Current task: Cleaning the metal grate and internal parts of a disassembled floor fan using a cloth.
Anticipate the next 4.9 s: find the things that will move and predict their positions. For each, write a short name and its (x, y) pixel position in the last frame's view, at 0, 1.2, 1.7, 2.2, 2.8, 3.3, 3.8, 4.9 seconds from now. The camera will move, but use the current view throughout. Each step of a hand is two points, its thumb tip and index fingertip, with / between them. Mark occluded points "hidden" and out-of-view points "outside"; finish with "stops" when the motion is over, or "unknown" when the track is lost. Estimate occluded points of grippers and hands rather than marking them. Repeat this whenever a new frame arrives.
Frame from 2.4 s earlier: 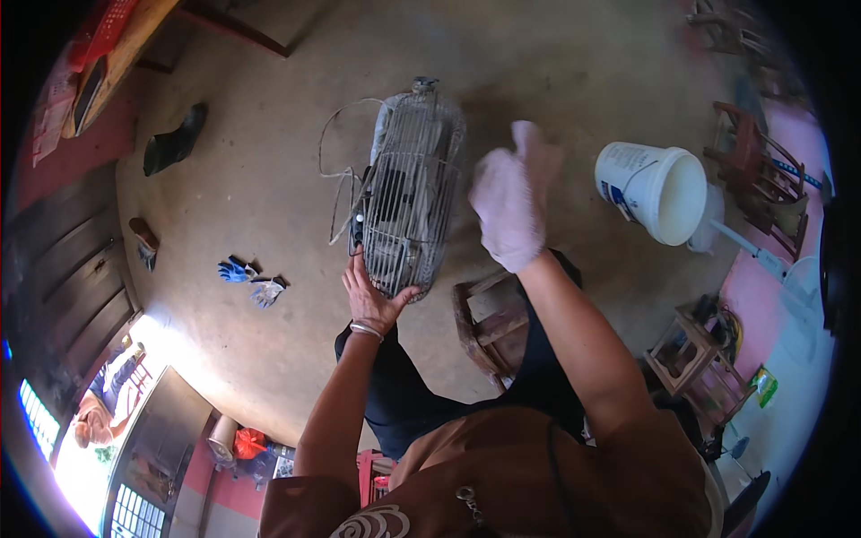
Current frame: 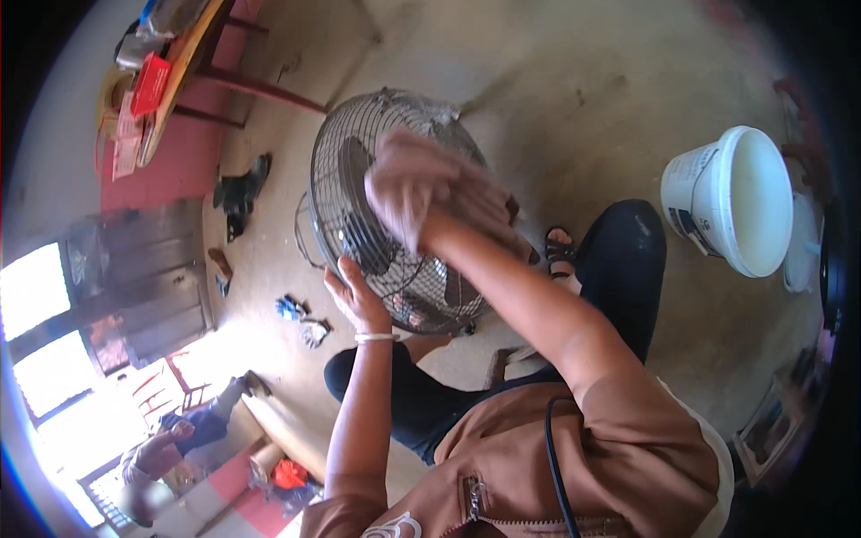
metal floor fan: (397, 213) (387, 210) (391, 205) (398, 211) (424, 206) (376, 204) (392, 237) (408, 246)
pink cleaning cloth: (430, 191) (445, 220) (460, 240) (470, 249) (457, 130) (418, 241) (357, 126) (352, 194)
left hand: (341, 260)/(340, 257) (342, 262)/(341, 260) (343, 259)/(344, 261) (346, 255)/(338, 260) (366, 237)/(355, 244) (342, 262)/(345, 255) (353, 258)/(350, 248) (360, 270)/(342, 262)
right hand: (411, 180)/(424, 174) (442, 228)/(443, 221) (442, 246)/(434, 235) (435, 281)/(429, 264) (439, 120)/(440, 109) (387, 231)/(388, 228) (335, 143)/(340, 131) (333, 233)/(309, 202)

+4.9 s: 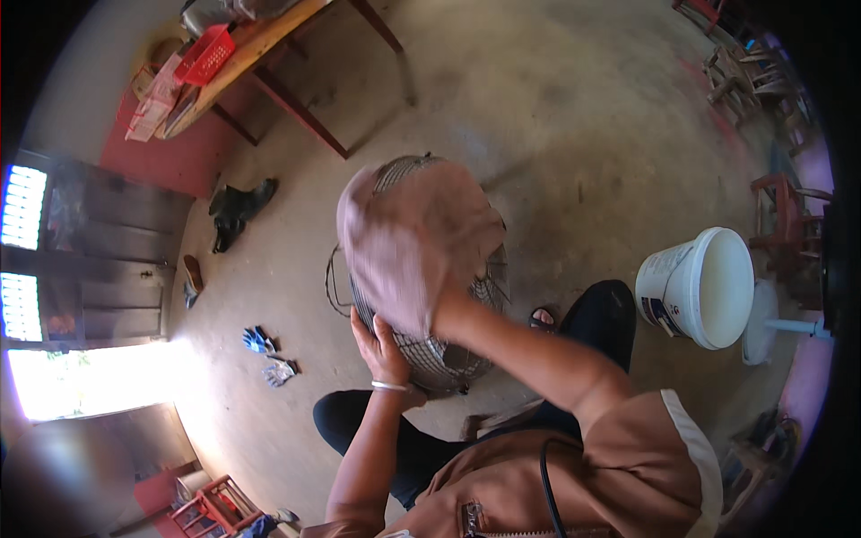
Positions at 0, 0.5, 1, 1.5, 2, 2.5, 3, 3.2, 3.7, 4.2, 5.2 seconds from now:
metal floor fan: (430, 303) (421, 261) (425, 288) (436, 259) (430, 262) (478, 261) (437, 277) (440, 277) (456, 264) (436, 275) (433, 276)
pink cleaning cloth: (414, 242) (423, 158) (449, 203) (493, 208) (472, 272) (533, 286) (477, 316) (493, 324) (501, 285) (489, 305) (484, 336)
left hand: (384, 315)/(359, 304) (406, 317)/(349, 300) (398, 317)/(343, 302) (408, 317)/(343, 303) (419, 312)/(356, 297) (419, 300)/(360, 288) (418, 291)/(356, 279) (428, 292)/(364, 279) (414, 292)/(353, 279) (397, 294)/(339, 286) (398, 297)/(336, 289)
right hand: (384, 273)/(371, 238) (412, 152)/(402, 156) (429, 183)/(433, 160) (480, 203)/(482, 198) (465, 241)/(468, 239) (505, 267)/(512, 259) (447, 336)/(448, 315) (475, 330)/(478, 315) (456, 283)/(462, 261) (467, 301)/(467, 293) (453, 340)/(456, 316)

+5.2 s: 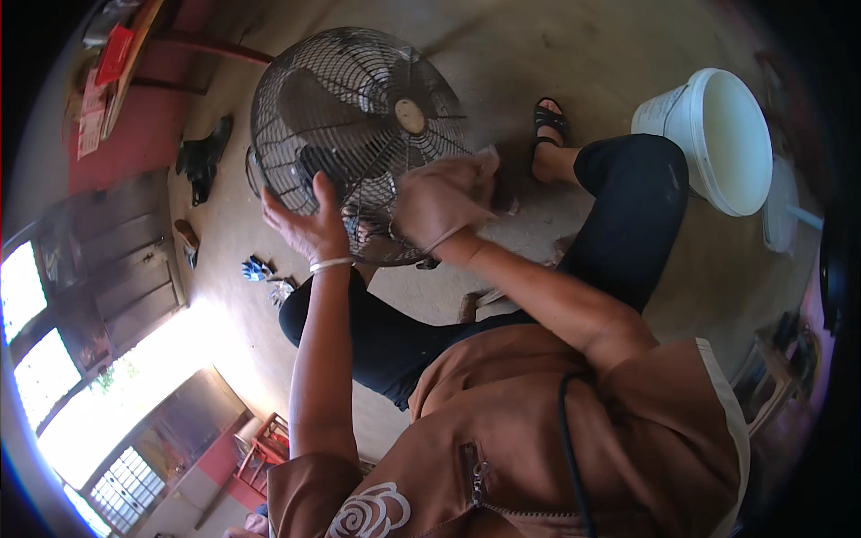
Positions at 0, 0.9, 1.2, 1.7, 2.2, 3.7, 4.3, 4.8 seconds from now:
metal floor fan: (358, 143) (342, 132) (357, 122) (359, 103) (348, 124) (361, 123) (358, 116) (361, 145)
pink cleaning cloth: (444, 199) (394, 94) (393, 40) (477, 167) (352, 29) (431, 52) (494, 166) (480, 208)
left hand: (320, 174)/(262, 188) (321, 192)/(259, 201) (324, 202)/(261, 210) (353, 188)/(272, 195) (348, 205)/(269, 203) (327, 222)/(269, 224) (338, 194)/(270, 192) (352, 159)/(280, 161)
right hand: (409, 210)/(406, 182) (372, 96)/(374, 94) (375, 24)/(377, 19) (449, 159)/(452, 160) (310, 49)/(305, 51) (410, 49)/(418, 48) (478, 175)/(456, 184) (461, 199)/(453, 202)

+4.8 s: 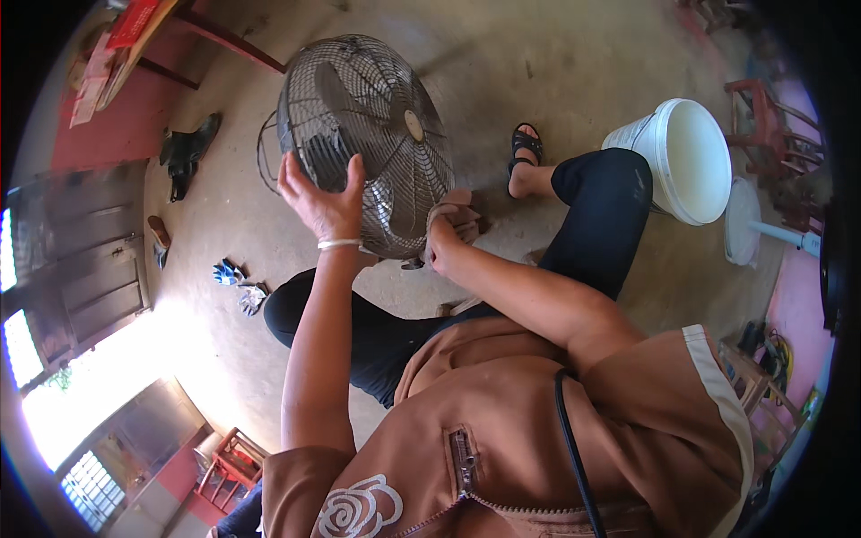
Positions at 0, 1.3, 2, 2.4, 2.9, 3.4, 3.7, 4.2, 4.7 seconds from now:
metal floor fan: (366, 145) (360, 139) (360, 139) (358, 143) (372, 128) (356, 148) stops
pink cleaning cloth: (453, 222) (370, 185) (342, 174) (364, 154) (390, 153) (443, 168) (440, 164) (435, 200) (383, 137)
left hand: (356, 158)/(289, 152) (388, 246)/(381, 223) (309, 178)/(300, 127) (312, 176)/(255, 178) (319, 166)/(264, 173) (314, 173)/(261, 182) (318, 174)/(263, 184) (315, 173)/(266, 183) (293, 181)/(261, 188)
right hand: (437, 212)/(428, 216) (484, 200)/(478, 206) (339, 173)/(336, 116) (355, 181)/(355, 157) (324, 159)/(329, 120) (376, 170)/(382, 142) (420, 188)/(422, 167) (417, 194)/(420, 170) (359, 183)/(361, 156)

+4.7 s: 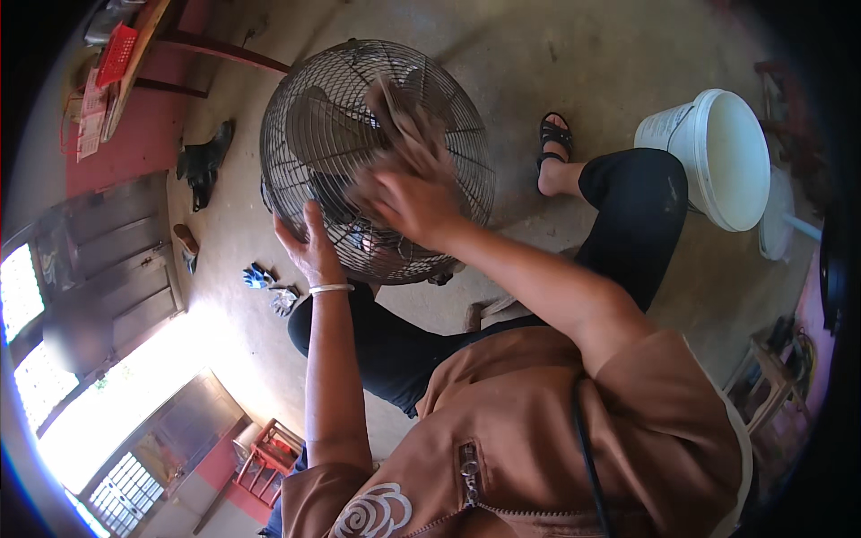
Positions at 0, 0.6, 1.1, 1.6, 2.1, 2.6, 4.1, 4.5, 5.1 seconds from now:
metal floor fan: (374, 155) (375, 167) (380, 151) (380, 154) (381, 158) (379, 155) (359, 181) (368, 176) (375, 187)
pink cleaning cloth: (404, 148) (421, 146) (467, 206) (429, 167) (462, 198) (469, 189) (353, 166) (419, 120) (467, 223)
left hand: (310, 203)/(279, 208) (323, 203)/(278, 209) (314, 210)/(272, 217) (337, 202)/(286, 207) (319, 209)/(286, 206) (317, 207)/(287, 203) (318, 216)/(315, 214) (392, 195)/(339, 208) (480, 301)/(463, 243)
right hand: (381, 200)/(381, 171) (387, 90)/(391, 84) (382, 209)/(386, 179) (357, 146)/(376, 111) (434, 180)/(442, 159) (465, 191)/(472, 177) (359, 180)/(349, 143) (426, 144)/(433, 111) (494, 198)/(472, 190)

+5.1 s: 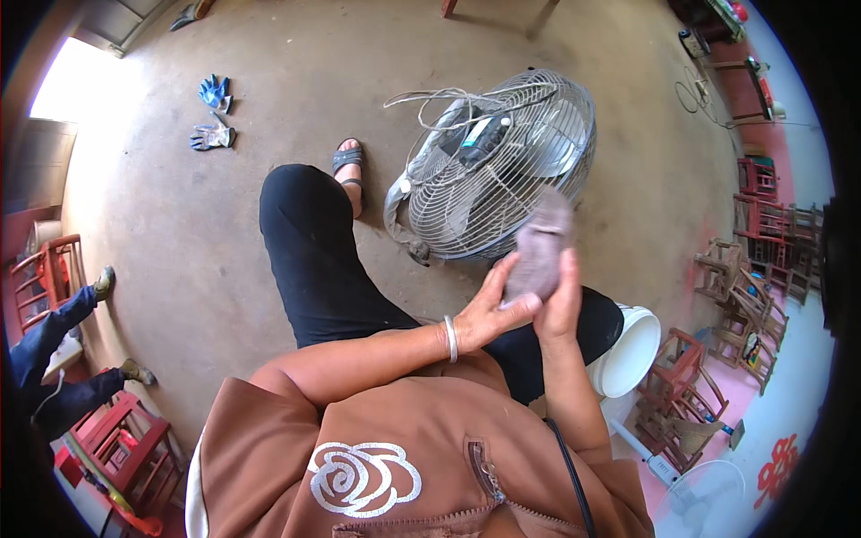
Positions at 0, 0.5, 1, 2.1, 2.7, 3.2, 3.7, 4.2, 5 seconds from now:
pink cleaning cloth: (541, 249) (475, 149) (422, 207) (502, 296) (518, 294) (483, 301) (533, 268) (531, 248) (537, 246)
fan power cord: (437, 105) (437, 105) (437, 105) (400, 116) (404, 110) (302, 74) (353, 132) (352, 116) (274, 124)
left hand: (528, 300)/(517, 255) (482, 188)/(467, 168) (428, 181)/(433, 181) (463, 224)/(464, 223) (437, 146)/(439, 155) unknown
right hand: (569, 252)/(546, 234) (564, 140)/(587, 119) (565, 148)/(579, 127) (542, 276)/(520, 264) (574, 285)/(546, 264) (525, 319)/(508, 267) (556, 276)/(546, 247) (545, 248)/(533, 247) (553, 252)/(536, 235)

